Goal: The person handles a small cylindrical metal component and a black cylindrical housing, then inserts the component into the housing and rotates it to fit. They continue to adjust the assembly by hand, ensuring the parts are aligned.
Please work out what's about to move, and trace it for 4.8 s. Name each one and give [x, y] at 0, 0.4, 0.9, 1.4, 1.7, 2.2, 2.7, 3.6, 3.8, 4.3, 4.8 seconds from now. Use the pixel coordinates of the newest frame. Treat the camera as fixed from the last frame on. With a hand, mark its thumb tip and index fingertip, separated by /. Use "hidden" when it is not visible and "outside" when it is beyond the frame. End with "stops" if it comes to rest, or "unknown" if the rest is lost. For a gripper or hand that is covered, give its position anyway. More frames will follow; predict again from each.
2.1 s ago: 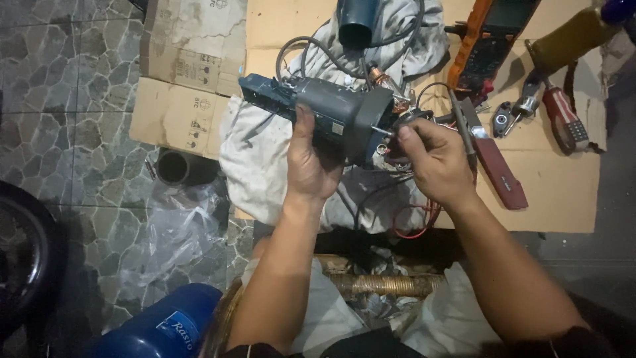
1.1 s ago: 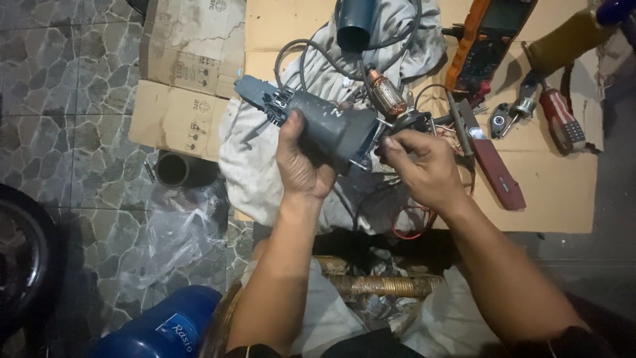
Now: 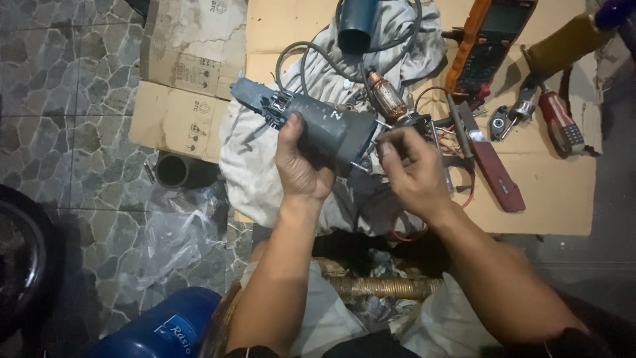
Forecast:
dark cylindrical motor housing: [316, 125] [319, 126] [322, 123] [296, 120] [297, 123] [297, 121] [297, 122] [300, 123] [300, 123] [307, 117] [309, 132]
left hand: [295, 112]/[308, 115] [302, 115]/[313, 119] [306, 116]/[319, 125] [269, 107]/[283, 111] [267, 106]/[282, 111] [265, 106]/[279, 109] [263, 106]/[277, 109] [263, 108]/[279, 108] [261, 109]/[279, 108] [266, 110]/[280, 107] [267, 107]/[287, 106]
right hand: [386, 147]/[377, 147] [392, 148]/[379, 158] [391, 146]/[380, 155] [382, 141]/[378, 135] [380, 151]/[375, 149] [377, 142]/[379, 141] [380, 142]/[375, 131] [379, 154]/[384, 152] [378, 140]/[384, 139] [375, 169]/[377, 155] [364, 172]/[363, 164]

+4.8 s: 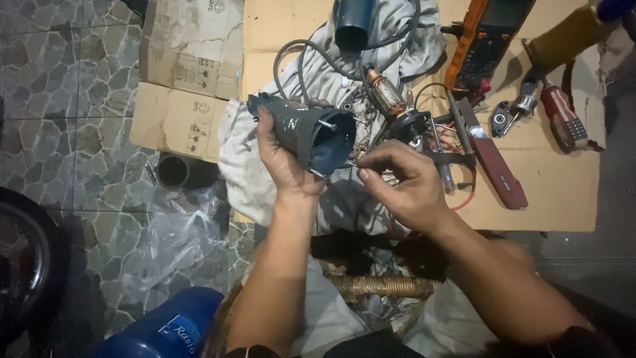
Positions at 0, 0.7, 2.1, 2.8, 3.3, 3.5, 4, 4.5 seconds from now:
dark cylindrical motor housing: [306, 133] [306, 134] [315, 129] [320, 132] [316, 133] [317, 132] [322, 128] [367, 160]
left hand: [264, 109]/[284, 108] [257, 117]/[288, 111] [274, 104]/[303, 107] [280, 108]/[311, 110] [272, 117]/[301, 112] [274, 117]/[303, 114] [281, 113]/[308, 109] [327, 119]/[373, 119]
right hand: [361, 173]/[360, 165] [363, 174]/[364, 166] [378, 151]/[378, 152] [381, 148]/[377, 161] [369, 158]/[374, 169] [368, 160]/[377, 170] [377, 155]/[381, 176] [367, 184]/[389, 124]

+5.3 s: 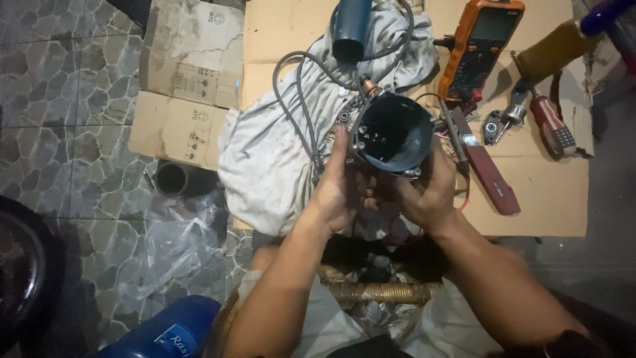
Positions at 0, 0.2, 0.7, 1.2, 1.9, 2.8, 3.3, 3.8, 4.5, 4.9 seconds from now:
dark cylindrical motor housing: [391, 136] [382, 149] [351, 150] [320, 130] [326, 127] [324, 127] [303, 131] [311, 134] [329, 119] [322, 118]
left hand: [333, 131]/[376, 157] [330, 113]/[362, 124] [299, 120]/[332, 123] [316, 118]/[291, 135] [354, 124]/[322, 126] [328, 100]/[310, 124] [274, 104]/[297, 103] [279, 112]/[310, 125] [279, 113]/[344, 114] [307, 125]/[343, 114]
right hand: [388, 171]/[398, 145] [383, 174]/[395, 152] [350, 188]/[382, 124] [360, 197]/[341, 175] [362, 204]/[360, 186] [360, 186]/[347, 166] [349, 206]/[344, 197] [373, 173]/[363, 166] [374, 176]/[369, 158] [372, 177]/[368, 160]

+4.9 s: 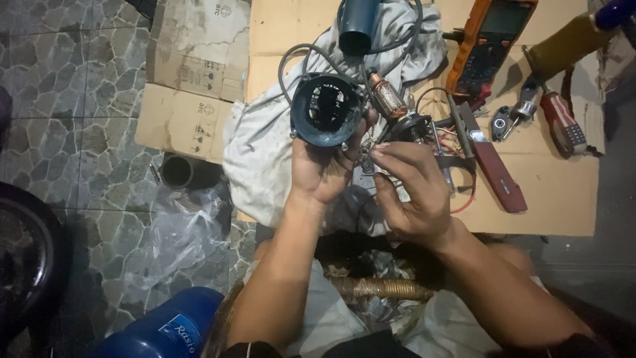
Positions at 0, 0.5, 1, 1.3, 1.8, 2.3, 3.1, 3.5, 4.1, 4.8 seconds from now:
dark cylindrical motor housing: [327, 110] [345, 119] [342, 120] [316, 127] [310, 123] [328, 116] [367, 133] [361, 143] [309, 123] [380, 132]
left hand: [311, 118]/[348, 107] [287, 103]/[344, 117] [300, 111]/[334, 106] [279, 111]/[307, 122] [298, 117]/[334, 108] [306, 125]/[324, 105] [357, 147]/[353, 111] [369, 140]/[355, 114] [262, 103]/[290, 95] [337, 144]/[375, 158]
right hand: [377, 171]/[373, 154] [379, 171]/[375, 153] [391, 166]/[379, 156] [386, 174]/[374, 169] [382, 175]/[370, 169] [399, 182]/[395, 144] [401, 208]/[376, 166] [376, 228]/[362, 191] [403, 167]/[391, 166] [390, 163]/[402, 124]

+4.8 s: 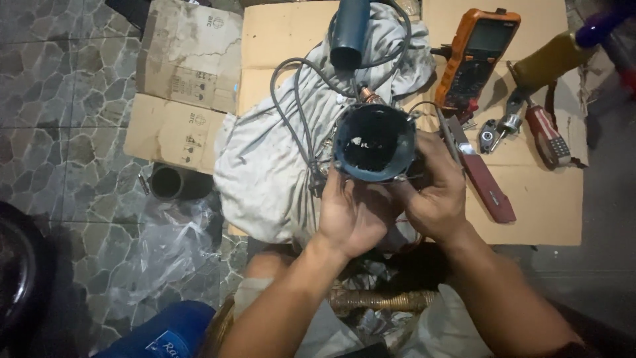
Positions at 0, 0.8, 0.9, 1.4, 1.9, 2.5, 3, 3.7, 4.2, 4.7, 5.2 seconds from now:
dark cylindrical motor housing: [375, 145] [383, 148] [383, 153] [373, 166] [357, 171] [354, 171] [274, 139] [270, 133] [279, 134] [286, 133] [287, 135]
left hand: [333, 156]/[370, 170] [327, 153]/[380, 151] [321, 148]/[377, 142] [317, 150]/[363, 146] [317, 139]/[355, 142] [305, 143]/[339, 145] [235, 128]/[267, 118] [227, 114]/[255, 110] [234, 113]/[261, 108] [242, 114]/[268, 110] [242, 114]/[265, 110]
right hand: [385, 175]/[396, 138] [378, 184]/[389, 147] [377, 185]/[394, 148] [382, 190]/[396, 152] [366, 198]/[383, 150] [364, 201]/[381, 155] [388, 152]/[387, 126] [350, 177]/[351, 163] [346, 183]/[345, 177] [348, 174]/[344, 169] [361, 174]/[353, 161]

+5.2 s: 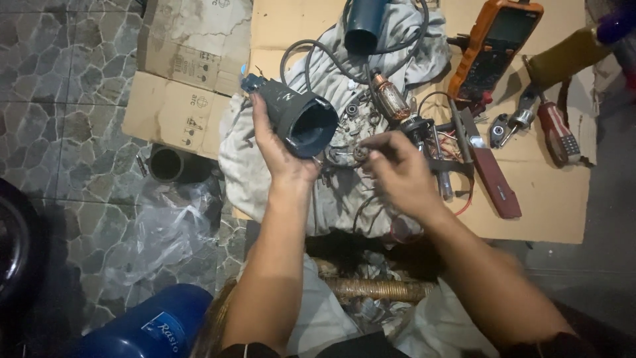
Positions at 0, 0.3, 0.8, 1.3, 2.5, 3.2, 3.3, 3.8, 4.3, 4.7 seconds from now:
dark cylindrical motor housing: [297, 117] [300, 117] [298, 116] [296, 114] [297, 108] [279, 102] [285, 104] [304, 109] [308, 121] [292, 119]
blue cylindrical rear cover: [365, 26] [365, 26] [365, 26] [369, 23] [359, 67] [348, 65] stops
black power cord: [346, 72] [346, 72] [346, 72] [343, 67] [350, 29] [373, 72] stops
small metal component: hidden hidden hidden hidden hidden hidden hidden hidden [385, 167] [439, 135]
left hand: [253, 92]/[275, 90] [257, 95]/[278, 93] [259, 98]/[282, 95] [254, 97]/[277, 90] [252, 88]/[294, 69] [238, 93]/[271, 77] [237, 92]/[272, 81] [262, 89]/[303, 81] [257, 99]/[297, 95] [241, 109]/[281, 102]
right hand: [372, 162]/[364, 148] [374, 154]/[367, 147] [376, 101]/[385, 87] [396, 32]/outside [396, 77]/[378, 61] [383, 149]/[379, 141] [373, 177]/[370, 167] [366, 185]/[371, 173] [395, 166]/[388, 156] [445, 140]/[433, 120]

